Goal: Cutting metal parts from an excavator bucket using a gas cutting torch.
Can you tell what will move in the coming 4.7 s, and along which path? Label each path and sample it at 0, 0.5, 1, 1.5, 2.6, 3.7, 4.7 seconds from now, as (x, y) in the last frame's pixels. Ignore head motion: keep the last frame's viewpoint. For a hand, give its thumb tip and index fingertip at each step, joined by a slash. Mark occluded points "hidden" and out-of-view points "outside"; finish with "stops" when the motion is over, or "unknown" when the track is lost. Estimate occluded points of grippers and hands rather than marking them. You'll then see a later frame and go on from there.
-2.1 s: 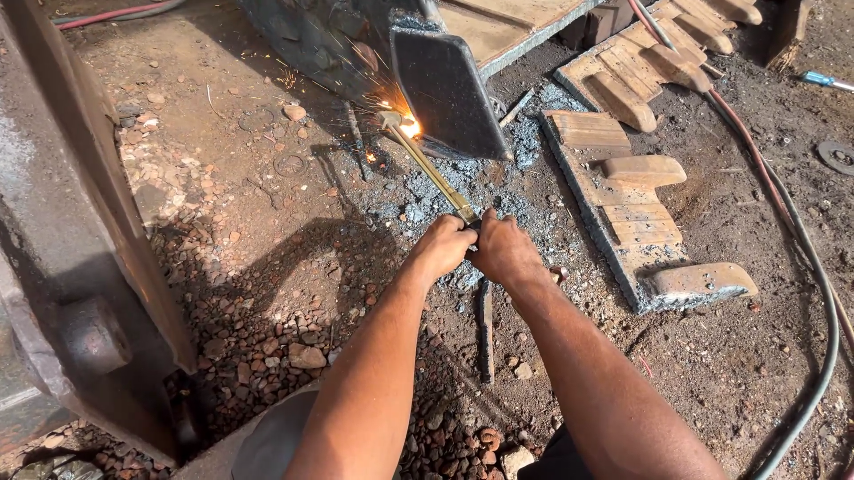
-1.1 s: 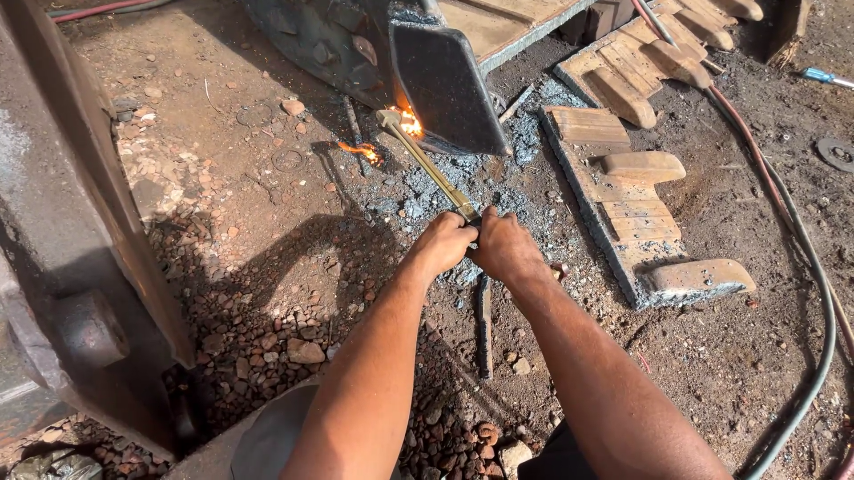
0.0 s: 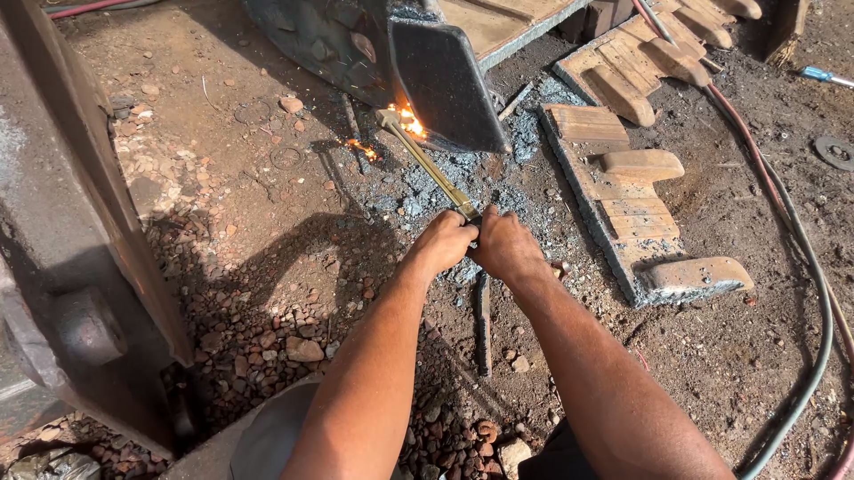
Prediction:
brass gas cutting torch: (451, 192) (450, 193) (452, 193) (451, 193) (440, 190) (473, 189) (475, 190)
left hand: (470, 230)/(469, 242) (471, 230)/(469, 241) (472, 231)/(468, 243) (472, 232)/(467, 242) (474, 206)/(469, 227) (493, 227)/(478, 222) (496, 227)/(475, 219)
right hand: (477, 252)/(492, 217) (475, 253)/(492, 218) (476, 253)/(494, 219) (478, 254)/(493, 221) (475, 244)/(498, 196) (512, 231)/(525, 202) (514, 238)/(526, 198)

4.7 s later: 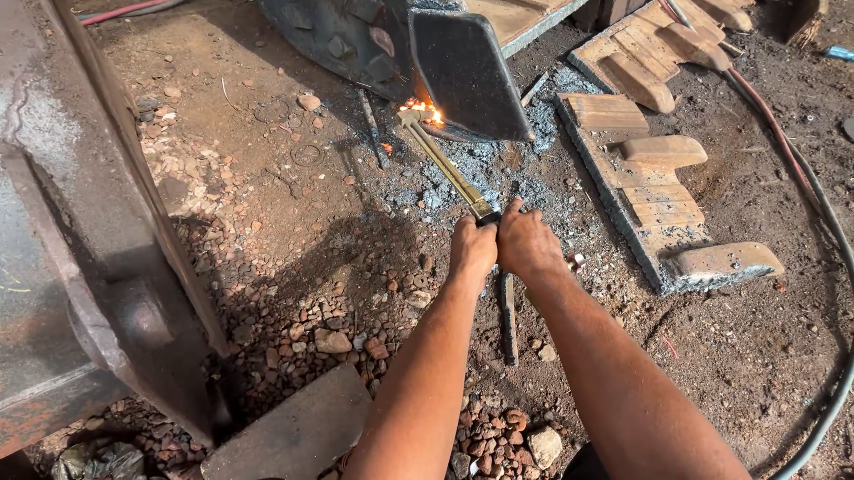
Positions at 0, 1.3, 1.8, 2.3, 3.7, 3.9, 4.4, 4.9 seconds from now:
left hand: (490, 229)/(469, 221) (488, 228)/(467, 220) (488, 228)/(478, 226) (489, 228)/(489, 230) (489, 231)/(484, 230) (489, 231)/(489, 234) stops

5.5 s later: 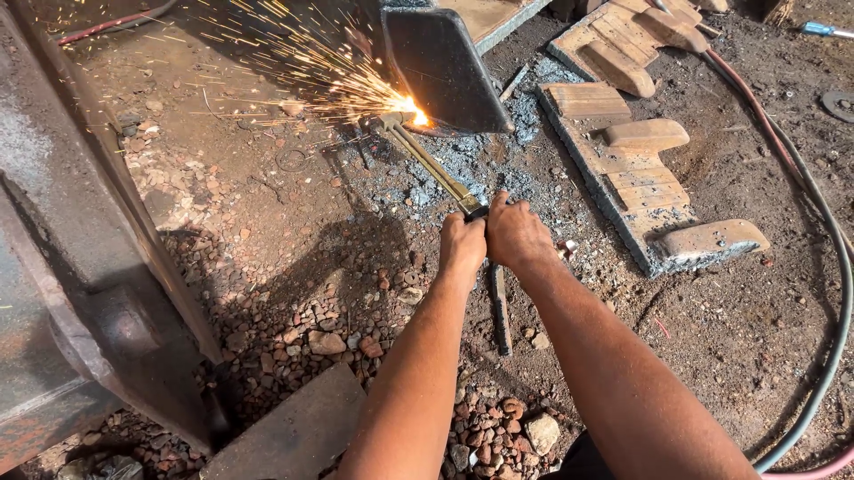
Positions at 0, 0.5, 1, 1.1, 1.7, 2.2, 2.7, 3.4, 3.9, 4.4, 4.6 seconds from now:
right hand: (498, 232)/(505, 190) (501, 232)/(504, 190) (501, 230)/(503, 189) (501, 230)/(504, 189) (502, 230)/(506, 190) (502, 231)/(506, 190) (500, 226)/(503, 189) (494, 225)/(501, 186) (494, 221)/(501, 186) (492, 213)/(503, 203) (491, 208)/(502, 210)

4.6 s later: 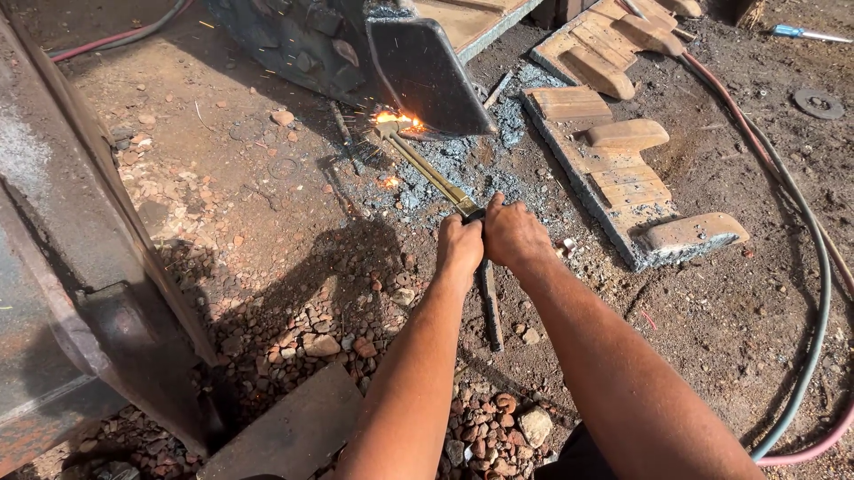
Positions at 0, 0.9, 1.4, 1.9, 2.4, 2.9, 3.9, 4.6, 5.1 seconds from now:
right hand: (491, 215)/(502, 217) (496, 230)/(500, 194) (497, 224)/(502, 199) (495, 224)/(501, 200) (491, 205)/(497, 235) (496, 223)/(500, 202) stops

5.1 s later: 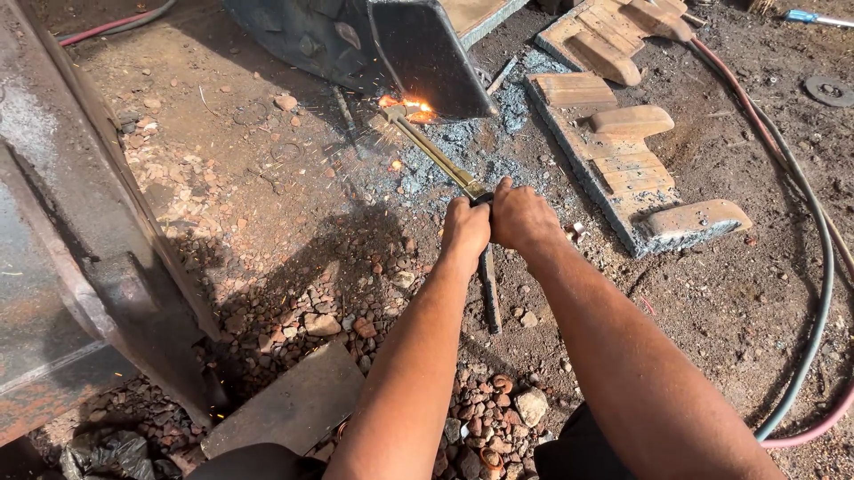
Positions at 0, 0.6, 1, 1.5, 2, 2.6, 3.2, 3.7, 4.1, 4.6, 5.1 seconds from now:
right hand: (504, 213)/(508, 180) (503, 214)/(506, 182) (503, 215)/(506, 182) (497, 214)/(503, 182) (492, 199)/(505, 204) (495, 208)/(505, 189) (496, 208)/(503, 184) (497, 213)/(502, 181) (495, 206)/(503, 185) stops

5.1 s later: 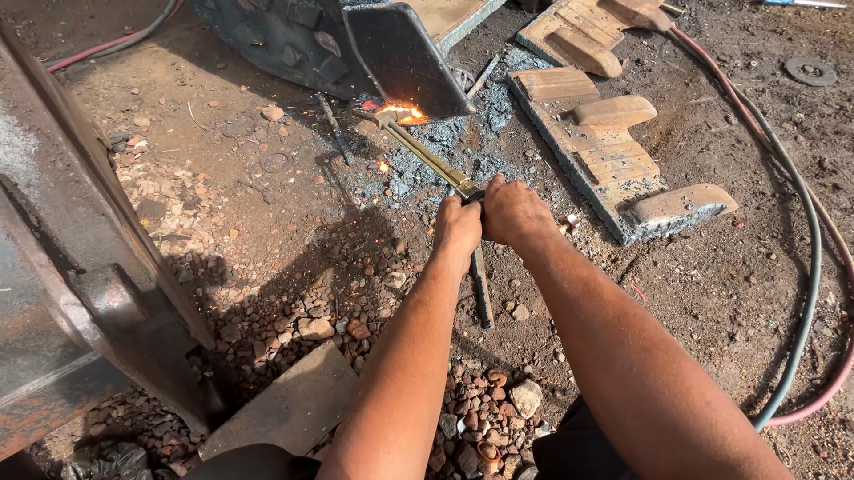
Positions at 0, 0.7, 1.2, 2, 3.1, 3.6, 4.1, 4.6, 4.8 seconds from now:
left hand: (474, 207)/(469, 206) (475, 206)/(469, 207) (477, 205)/(476, 208) (477, 206)/(476, 207) (479, 206)/(476, 206) (481, 205)/(479, 207) (481, 204)/(481, 206) (484, 205)/(490, 211) (484, 206)/(489, 211)

